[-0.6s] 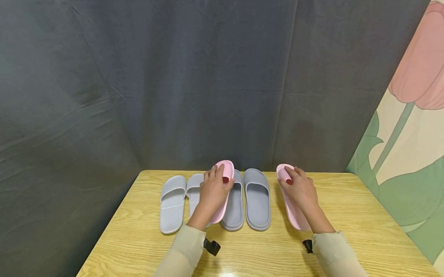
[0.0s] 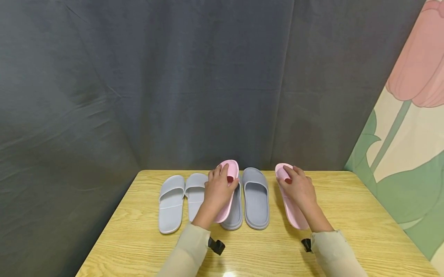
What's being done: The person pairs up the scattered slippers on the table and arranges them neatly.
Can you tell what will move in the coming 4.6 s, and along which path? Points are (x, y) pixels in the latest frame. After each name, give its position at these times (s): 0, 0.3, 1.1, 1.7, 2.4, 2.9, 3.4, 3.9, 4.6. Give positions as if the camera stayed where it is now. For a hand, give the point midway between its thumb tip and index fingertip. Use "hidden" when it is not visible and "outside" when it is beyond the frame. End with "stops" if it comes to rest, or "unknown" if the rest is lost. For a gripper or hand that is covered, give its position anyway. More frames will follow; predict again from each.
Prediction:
pink slipper: (225, 192) (229, 192) (238, 194) (244, 194) (254, 195) (260, 195) (264, 196) (269, 197) (277, 197)
pink slipper: (293, 196) (293, 196) (294, 197) (295, 198) (297, 198) (299, 198) (302, 199) (304, 200) (311, 201)
left hand: (238, 171) (241, 171) (251, 174) (257, 175) (267, 176) (273, 177) (278, 178) (284, 179) (291, 178)

